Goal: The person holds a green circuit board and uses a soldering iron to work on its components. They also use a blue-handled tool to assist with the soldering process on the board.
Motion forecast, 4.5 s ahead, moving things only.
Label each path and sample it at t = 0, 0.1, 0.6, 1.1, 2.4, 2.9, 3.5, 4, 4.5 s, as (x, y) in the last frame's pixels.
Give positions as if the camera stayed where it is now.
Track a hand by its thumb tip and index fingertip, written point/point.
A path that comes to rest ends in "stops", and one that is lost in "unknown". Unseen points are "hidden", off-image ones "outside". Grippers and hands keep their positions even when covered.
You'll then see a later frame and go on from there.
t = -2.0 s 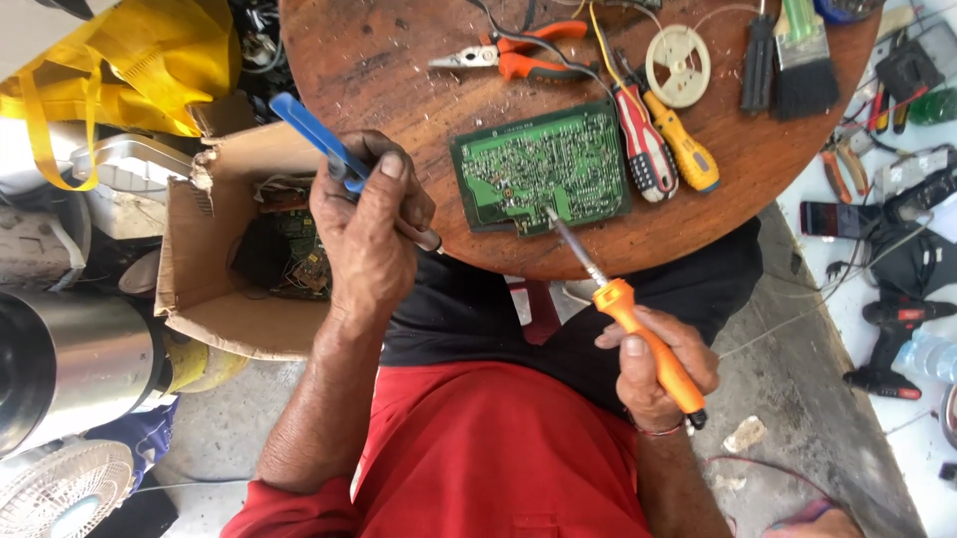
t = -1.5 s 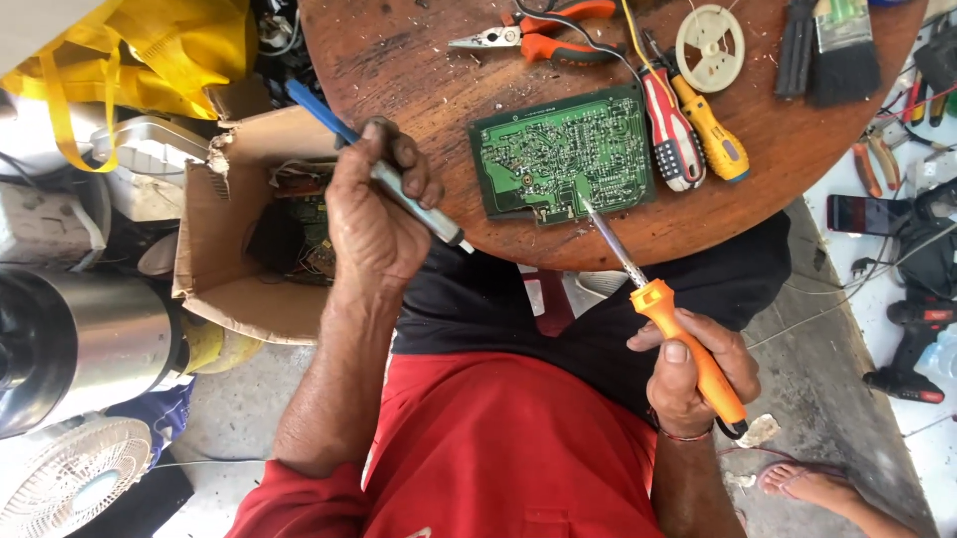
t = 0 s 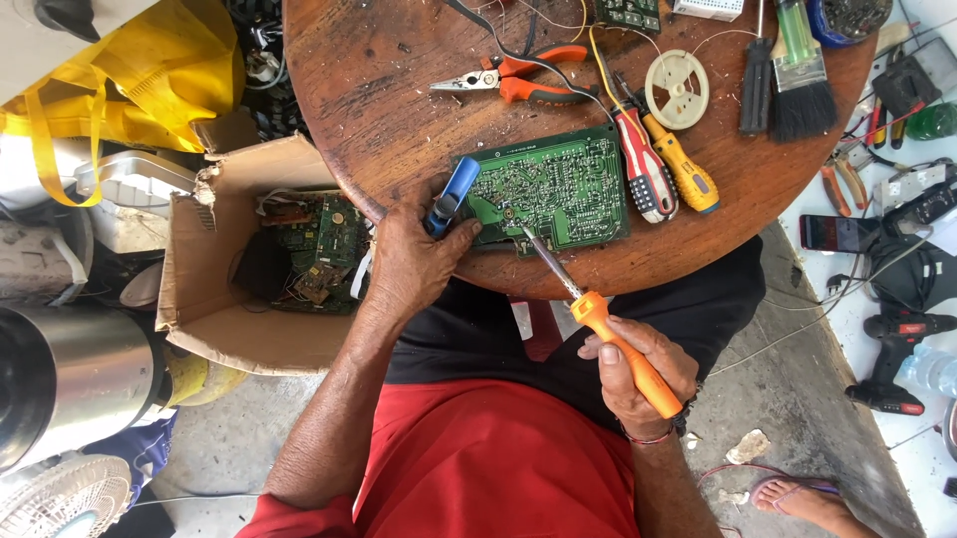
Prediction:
orange-handled soldering iron: (591, 309) (591, 309) (588, 309) (589, 311) (617, 340) (582, 321) (565, 314) (568, 309) (574, 316)
blue and silver desoldering pump: (447, 205) (448, 204) (392, 184) (472, 179) (293, 218) (317, 197) (459, 198) stops
left hand: (479, 222)/(456, 177) (479, 222)/(455, 176) (413, 197)/(426, 156) (506, 189)/(489, 145) (164, 222)/(328, 228) (339, 196)/(320, 156) (476, 213)/(466, 168) stops
right hand: (606, 340)/(607, 319) (605, 340)/(607, 320) (599, 340)/(604, 318) (600, 343)/(603, 319) (633, 378)/(639, 354) (594, 358)/(603, 338) (576, 352)/(585, 331) (580, 344)/(585, 322) (588, 351)/(593, 330)

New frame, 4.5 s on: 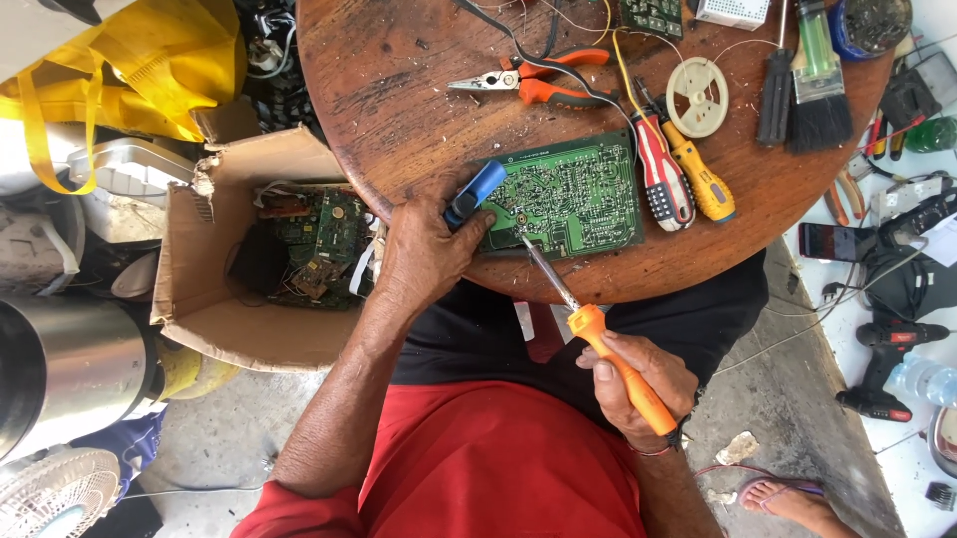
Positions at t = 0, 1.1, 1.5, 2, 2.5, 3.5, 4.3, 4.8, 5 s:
blue and silver desoldering pump: (467, 202) (469, 201) (465, 199) (465, 200) (464, 198) (434, 169) (487, 176) (426, 193) (386, 215)
left hand: (485, 217)/(480, 168) (494, 207)/(480, 174) (491, 212)/(482, 169) (488, 211)/(479, 162) (486, 210)/(478, 162) (450, 196)/(440, 154) (511, 190)/(499, 138) (400, 170)/(441, 147) (305, 213)/(414, 207)
right hand: (602, 358)/(607, 337) (585, 358)/(594, 334) (587, 359)/(593, 337) (590, 350)/(596, 328) (589, 354)/(592, 329) (584, 353)/(587, 332) (583, 353)/(588, 330) (591, 360)/(596, 335) (589, 357)/(594, 334)

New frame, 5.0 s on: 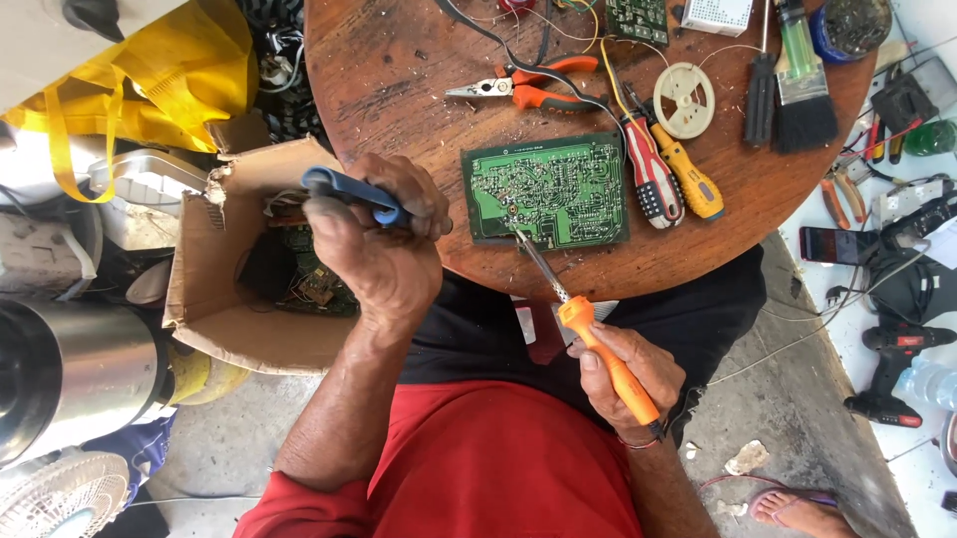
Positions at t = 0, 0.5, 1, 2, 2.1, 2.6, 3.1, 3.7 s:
blue and silver desoldering pump: (383, 208) (420, 180) (427, 173) (456, 176) (463, 176) (386, 183) (456, 169) (468, 195)
left hand: (308, 204)/(410, 201) (404, 203)/(434, 147) (412, 192)/(441, 143) (483, 188)/(475, 144) (493, 190)/(487, 150) (417, 191)/(400, 155) (492, 210)/(464, 151) (489, 255)/(465, 149)

